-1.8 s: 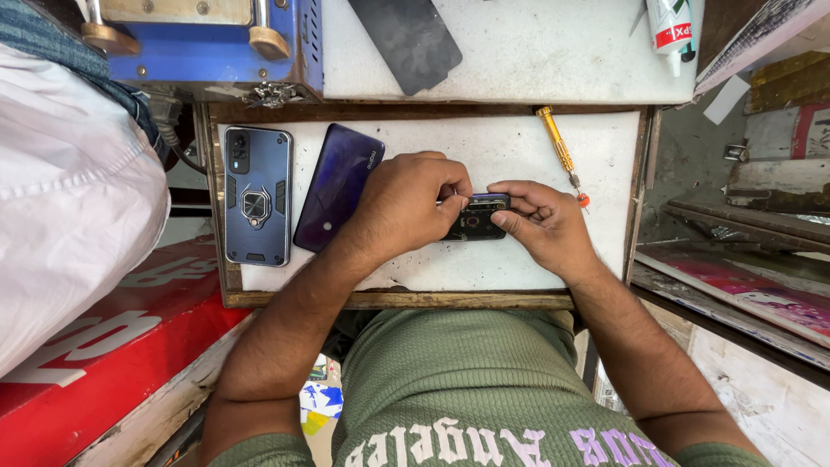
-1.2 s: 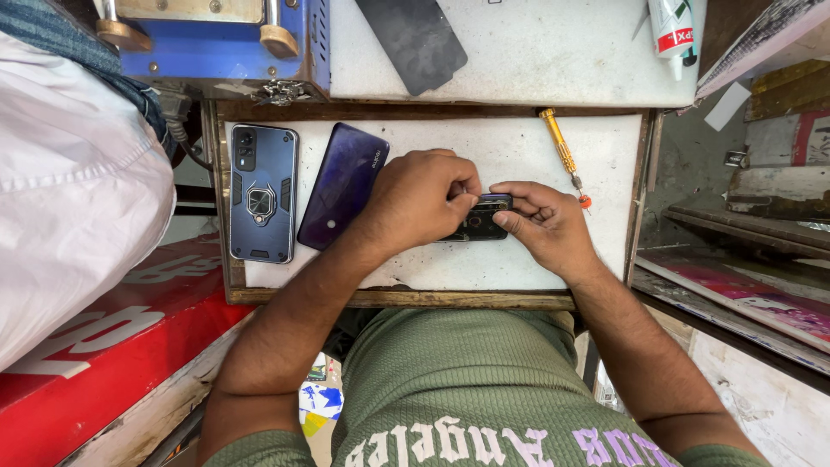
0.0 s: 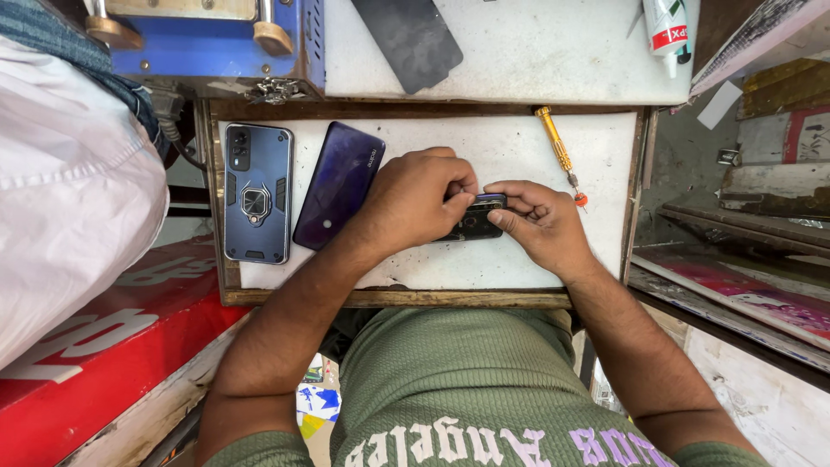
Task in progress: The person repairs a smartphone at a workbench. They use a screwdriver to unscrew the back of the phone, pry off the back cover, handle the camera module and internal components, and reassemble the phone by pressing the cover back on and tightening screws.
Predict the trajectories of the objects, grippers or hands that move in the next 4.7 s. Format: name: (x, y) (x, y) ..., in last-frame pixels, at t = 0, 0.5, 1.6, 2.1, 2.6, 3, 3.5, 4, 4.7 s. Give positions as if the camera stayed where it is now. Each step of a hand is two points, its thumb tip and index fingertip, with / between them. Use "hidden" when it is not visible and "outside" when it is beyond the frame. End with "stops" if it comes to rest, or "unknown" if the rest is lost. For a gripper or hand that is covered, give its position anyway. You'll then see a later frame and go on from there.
black smartphone with back cover removed: (469, 219) (476, 223) (475, 225) (469, 225) (454, 219) (454, 228) (445, 219) (501, 220) (487, 221)
left hand: (472, 200)/(468, 194) (483, 200)/(480, 191) (479, 205)/(477, 202) (473, 206)/(474, 201) (456, 182)/(471, 169) (502, 199)/(468, 189) (449, 183)/(444, 182) (472, 201)/(475, 175) (448, 169)/(443, 163)
right hand: (493, 216)/(488, 189) (493, 215)/(488, 188) (493, 216)/(488, 190) (492, 217)/(487, 190) (497, 210)/(504, 163) (494, 215)/(504, 166) (497, 209)/(508, 163) (529, 188)/(556, 138) (488, 164)/(491, 126)

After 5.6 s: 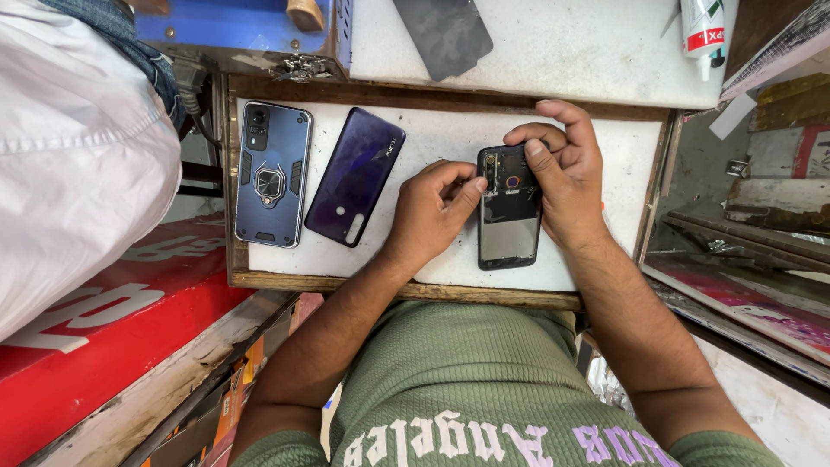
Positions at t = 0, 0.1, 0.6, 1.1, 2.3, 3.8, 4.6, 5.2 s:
left hand: (482, 184)/(481, 180) (483, 185)/(484, 178) (484, 188)/(482, 179) (482, 200)/(489, 174) (478, 171)/(474, 160) (458, 169)/(466, 158) (455, 177)/(463, 164) (455, 175)/(460, 161)
right hand: (529, 143)/(540, 108) (532, 143)/(544, 109) (536, 146)/(548, 119) (538, 146)/(553, 119) (507, 177)/(512, 145) (490, 179)/(493, 134) (488, 184)/(493, 142) (489, 180)/(494, 141)

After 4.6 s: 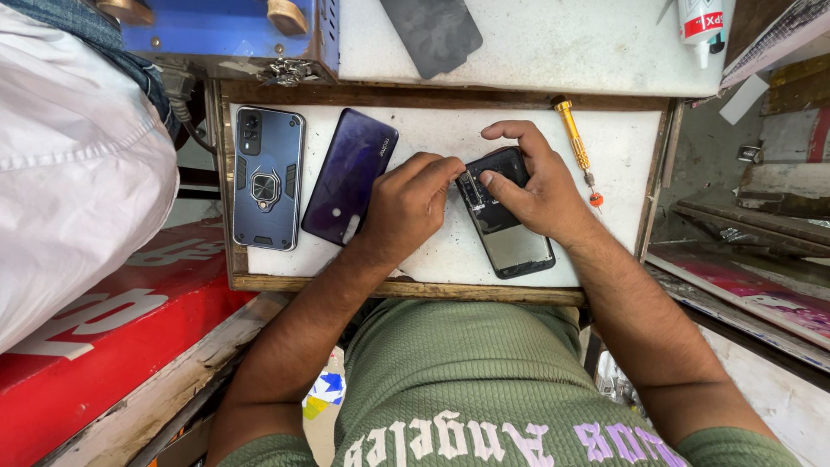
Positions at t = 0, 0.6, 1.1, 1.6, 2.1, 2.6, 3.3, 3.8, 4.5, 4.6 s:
black smartphone with back cover removed: (504, 214) (504, 213) (499, 206) (499, 212) (499, 214) (498, 216) (497, 218) (504, 205) (476, 190) (475, 191)
left hand: (451, 174)/(459, 160) (452, 172)/(456, 157) (443, 172)/(448, 159) (446, 174)/(458, 159) (455, 165)/(457, 154) (455, 176)/(458, 166) (445, 182)/(449, 166) (439, 163)/(446, 148) (443, 139)/(445, 111) (451, 145)/(449, 119)
right hand: (486, 180)/(490, 136) (487, 176)/(491, 135) (485, 173)/(488, 133) (484, 174)/(487, 137) (483, 178)/(486, 138) (480, 183)/(485, 145) (481, 185)/(486, 143) (510, 157)/(518, 116) (502, 154)/(508, 123) (500, 155)/(502, 124)

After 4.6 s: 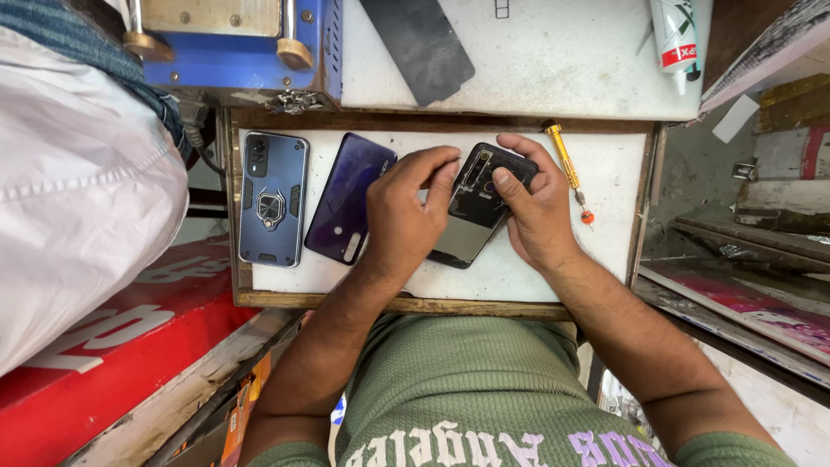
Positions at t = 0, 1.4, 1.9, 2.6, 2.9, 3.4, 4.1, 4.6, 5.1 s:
left hand: (453, 164)/(451, 140) (466, 149)/(467, 141) (457, 161)/(455, 148) (457, 155)/(461, 142) (457, 159)/(460, 148) (459, 159)/(462, 148) (450, 159)/(458, 143) (415, 175)/(420, 173) (395, 235)/(387, 235)
right hand: (501, 173)/(501, 144) (490, 178)/(488, 152) (490, 180)/(488, 155) (489, 180)/(487, 153) (489, 179)/(486, 154) (491, 180)/(489, 155) (489, 180)/(487, 155) (491, 180)/(492, 156) (521, 212)/(530, 190)

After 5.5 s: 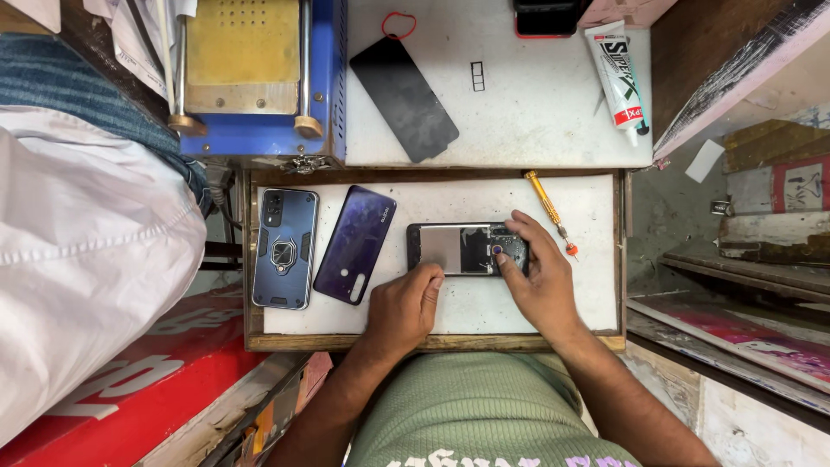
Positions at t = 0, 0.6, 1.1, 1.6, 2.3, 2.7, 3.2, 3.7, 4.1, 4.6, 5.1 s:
left hand: (443, 279)/(439, 274) (416, 278)/(414, 275) (421, 279)/(421, 274) (430, 284)/(427, 278) (388, 289)/(386, 281) (412, 290)/(409, 282) (416, 279)/(422, 271) (440, 278)/(445, 271) (457, 281)/(463, 272) (445, 278)/(450, 272) (450, 277)/(452, 271)
right hand: (503, 258)/(509, 222) (522, 260)/(519, 235) (466, 281)/(468, 246) (461, 286)/(460, 252) (491, 293)/(488, 246) (480, 294)/(482, 242) (485, 286)/(486, 242) (484, 285)/(486, 239) (485, 289)/(487, 240) stops

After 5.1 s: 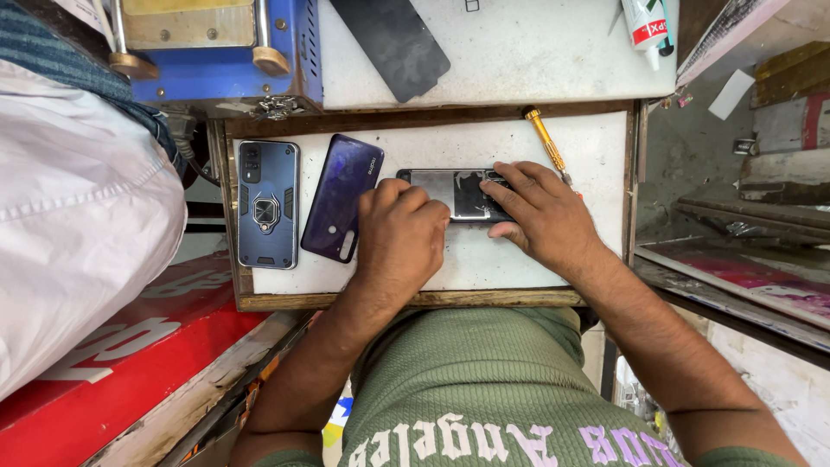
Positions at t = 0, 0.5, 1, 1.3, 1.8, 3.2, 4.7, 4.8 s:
black smartphone with back cover removed: (458, 195) (457, 195) (455, 195) (448, 205) (470, 168) (478, 163) (469, 169) (469, 168)
left hand: (448, 222)/(450, 216) (448, 222)/(445, 218) (402, 205)/(404, 193) (380, 223)/(388, 209) (435, 208)/(434, 191) (440, 177)/(436, 177) (412, 205)/(414, 186) (417, 215)/(415, 203)
right hand: (487, 237)/(488, 182) (484, 241)/(486, 184) (480, 237)/(481, 177) (468, 240)/(471, 182) (473, 184)/(456, 166) (474, 188)/(462, 160) (475, 179)/(454, 163) (475, 180)/(454, 163)

